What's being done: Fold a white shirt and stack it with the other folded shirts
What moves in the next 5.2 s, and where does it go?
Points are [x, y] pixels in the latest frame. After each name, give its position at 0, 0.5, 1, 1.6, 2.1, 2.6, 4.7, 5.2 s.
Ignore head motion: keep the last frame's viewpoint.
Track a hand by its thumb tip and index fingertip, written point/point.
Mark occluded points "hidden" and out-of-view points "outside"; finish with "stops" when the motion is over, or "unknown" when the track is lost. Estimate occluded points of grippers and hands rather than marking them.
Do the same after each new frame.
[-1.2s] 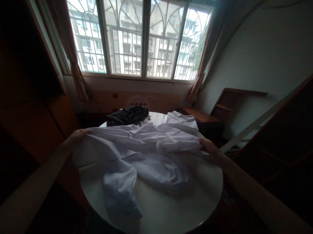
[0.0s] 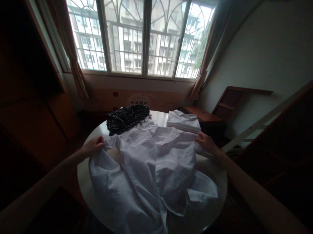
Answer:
white long-sleeved button shirt: [154, 166] [153, 170] [156, 176] [157, 173] [157, 168] [156, 168] [156, 164] [155, 164]
right hand: [196, 139]/[197, 140] [183, 131]/[183, 131] [165, 145]/[167, 143] [167, 137]/[170, 139] [171, 128]/[171, 130] [163, 128]/[160, 127] [160, 126]/[160, 127] [158, 125]/[158, 129]

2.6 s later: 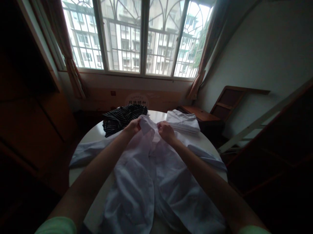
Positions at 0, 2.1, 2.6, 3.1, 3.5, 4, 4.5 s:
right hand: [161, 129]/[157, 128] [157, 127]/[158, 128] [155, 126]/[155, 130] [149, 131]/[149, 132] [147, 136]/[147, 137] [148, 138]/[147, 137] [147, 140]/[146, 140]

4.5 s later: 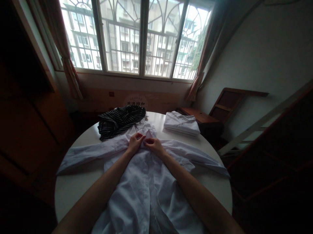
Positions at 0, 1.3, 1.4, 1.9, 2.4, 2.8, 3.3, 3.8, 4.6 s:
left hand: [146, 136]/[143, 138] [144, 135]/[145, 138] [144, 135]/[145, 138] [150, 141]/[154, 136] [147, 139]/[151, 136] [147, 138]/[150, 137] [148, 138]/[149, 139] [149, 139]/[151, 138] [149, 140]/[151, 142]
right hand: [144, 143]/[143, 143] [144, 144]/[144, 143] [144, 144]/[144, 142] [150, 138]/[150, 138] [150, 137]/[149, 136] [151, 137]/[149, 136] [152, 137]/[149, 137] [153, 138]/[151, 137] [154, 137]/[154, 132]

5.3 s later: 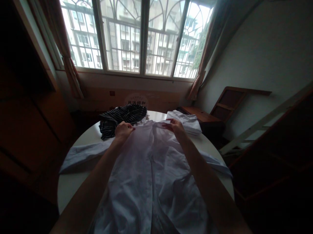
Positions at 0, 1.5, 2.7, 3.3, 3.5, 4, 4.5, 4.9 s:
left hand: [134, 129]/[132, 129] [144, 143]/[146, 145] [147, 141]/[148, 141] stops
right hand: [166, 124]/[167, 120] [151, 142]/[151, 142] [152, 137]/[153, 138] [150, 139]/[150, 139] [150, 140]/[150, 139] [150, 140]/[150, 139] [149, 142]/[149, 141] [148, 139]/[148, 138]

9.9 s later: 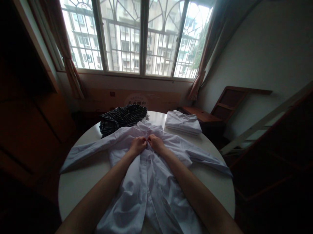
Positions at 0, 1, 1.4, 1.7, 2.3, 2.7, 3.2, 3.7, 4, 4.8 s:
right hand: [148, 141]/[147, 141] [151, 138]/[149, 139] [150, 138]/[149, 139] [150, 139]/[149, 139] [149, 139]/[149, 140] [151, 137]/[150, 138] [157, 141]/[156, 140] [156, 140]/[155, 139] [159, 134]/[158, 134] [151, 144]/[151, 144]

